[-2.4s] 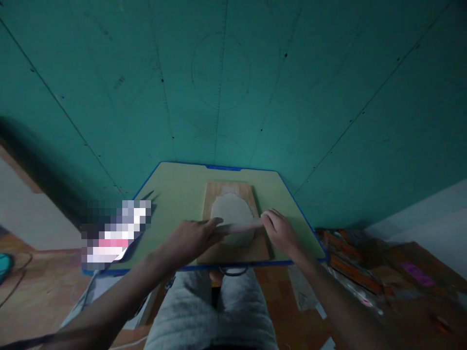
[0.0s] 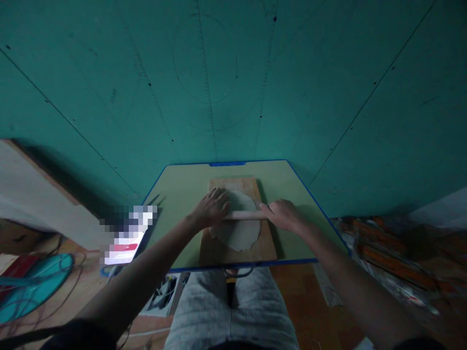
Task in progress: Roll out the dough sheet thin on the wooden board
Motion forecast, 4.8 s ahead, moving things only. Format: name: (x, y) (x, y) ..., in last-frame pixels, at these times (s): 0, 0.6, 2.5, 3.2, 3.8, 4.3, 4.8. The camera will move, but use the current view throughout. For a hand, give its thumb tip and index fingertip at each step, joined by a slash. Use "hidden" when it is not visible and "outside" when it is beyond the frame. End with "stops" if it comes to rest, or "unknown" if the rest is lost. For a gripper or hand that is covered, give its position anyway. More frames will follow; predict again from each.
wooden rolling pin: (247, 215) (245, 225) (261, 212) (261, 236) (253, 232) (249, 214) (251, 216)
left hand: (228, 205)/(230, 203) (227, 218)/(226, 201) (251, 195)/(248, 189) (244, 216)/(244, 208) (234, 239)/(234, 224) (239, 204)/(233, 198) (242, 204)/(236, 196)
right hand: (261, 205)/(268, 216) (271, 219)/(271, 223) (283, 221)/(284, 220) (279, 254)/(283, 253) (285, 238)/(286, 237) (269, 219)/(269, 215) (266, 205)/(275, 216)

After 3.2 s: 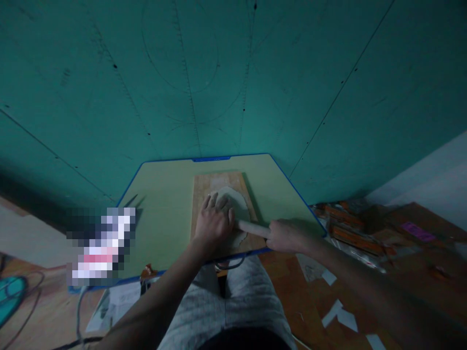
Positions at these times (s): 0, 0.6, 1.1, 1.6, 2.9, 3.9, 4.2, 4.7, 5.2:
wooden rolling pin: (250, 227) (242, 225) (236, 208) (239, 210) (239, 221) (232, 200) (237, 219) (231, 201) (227, 196)
left hand: (232, 210)/(231, 203) (224, 234)/(223, 220) (227, 199)/(220, 194) (229, 199)/(223, 192) (234, 220)/(224, 204) (224, 195)/(219, 191) (230, 229)/(219, 206) (226, 209)/(216, 193) (221, 206)/(213, 199)
right hand: (267, 242)/(270, 241) (272, 227)/(273, 226) (256, 211)/(256, 207) (253, 198)/(261, 208) (260, 208)/(263, 215) (250, 190)/(252, 196) (260, 212)/(262, 220) (249, 194)/(253, 199) unknown

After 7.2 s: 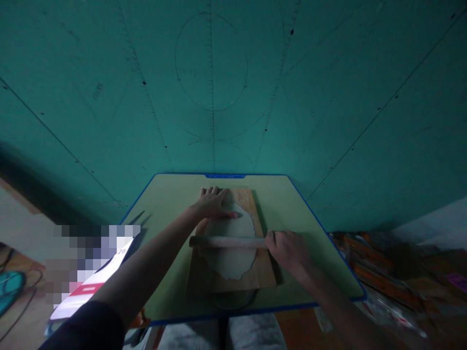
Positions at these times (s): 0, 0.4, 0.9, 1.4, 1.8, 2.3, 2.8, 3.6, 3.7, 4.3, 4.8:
wooden rolling pin: (236, 242) (236, 246) (237, 248) (237, 245) (237, 246) (237, 247) (237, 249) (238, 251) (235, 250) (238, 220) (242, 211)
flat white dough sheet: (230, 238) (230, 238) (230, 238) (230, 238) (230, 238) (230, 255) (230, 250) stops
left hand: (236, 216)/(227, 191) (240, 222)/(227, 197) (239, 221)/(228, 198) (238, 219)/(229, 197) (237, 218)/(228, 196) (234, 211)/(230, 212) (232, 208)/(230, 211) (220, 223)/(228, 220) (215, 221)/(222, 220) (214, 213)/(216, 208) (220, 201)/(219, 198)
right hand: (268, 232)/(272, 244) (270, 233)/(274, 245) (268, 241)/(271, 252) (266, 243)/(270, 247) (266, 243)/(269, 253) (267, 243)/(268, 255) (267, 244)/(267, 256) (267, 245)/(268, 257) (269, 242)/(269, 255) (268, 217)/(267, 218) (267, 209)/(268, 211)

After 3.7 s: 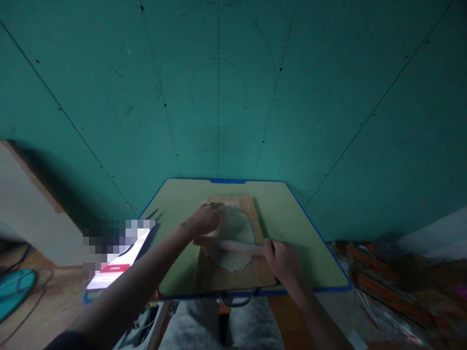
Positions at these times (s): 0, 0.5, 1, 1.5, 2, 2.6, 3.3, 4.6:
wooden rolling pin: (236, 247) (240, 220) (243, 212) (242, 220) (244, 226) (248, 212) (243, 222) (250, 237)
left hand: (219, 219)/(225, 220) (218, 213)/(220, 208) (224, 203)/(222, 200) (224, 217)/(223, 209) (228, 233)/(222, 219) (237, 202)/(231, 199) (236, 231)/(230, 226) (248, 264)/(246, 231)
right hand: (267, 240)/(267, 252) (267, 218)/(266, 220) (266, 211)/(267, 213) (262, 217)/(269, 224) (260, 228)/(271, 232) (266, 208)/(271, 217) (267, 217)/(268, 220) unknown

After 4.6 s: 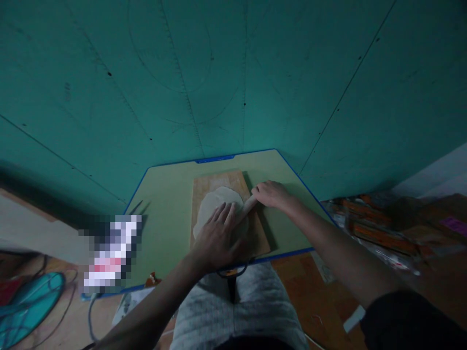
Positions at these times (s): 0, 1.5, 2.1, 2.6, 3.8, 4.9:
wooden rolling pin: (242, 212) (243, 213) (258, 216) (249, 214) (250, 201) (271, 208)
left hand: (243, 237)/(237, 207) (251, 252)/(245, 215) (277, 257)/(262, 223) (237, 217)/(229, 201) (239, 174)/(234, 175) (260, 178)/(254, 177)

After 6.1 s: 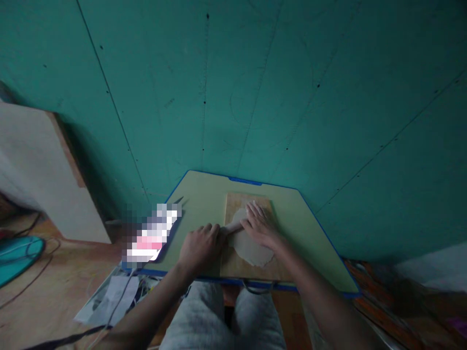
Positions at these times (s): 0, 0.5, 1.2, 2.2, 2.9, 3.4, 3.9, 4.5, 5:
wooden rolling pin: (231, 228) (221, 225) (252, 275) (246, 284) (275, 254) (286, 248) (287, 238) (284, 248) (284, 236)
left hand: (223, 234)/(217, 236) (219, 228)/(210, 233) (255, 331)/(261, 292) outside/(259, 317) (263, 253)/(256, 240) (274, 227)/(265, 216) (276, 211)/(262, 205) (275, 234)/(259, 219) (273, 206)/(261, 205)
right hand: (241, 219)/(245, 206) (227, 205)/(228, 196) (249, 241)/(239, 227) (240, 240)/(231, 231) (295, 248)/(292, 259) (299, 238)/(301, 255) (302, 231)/(305, 249) (297, 237)/(300, 255) (300, 236)/(296, 240)

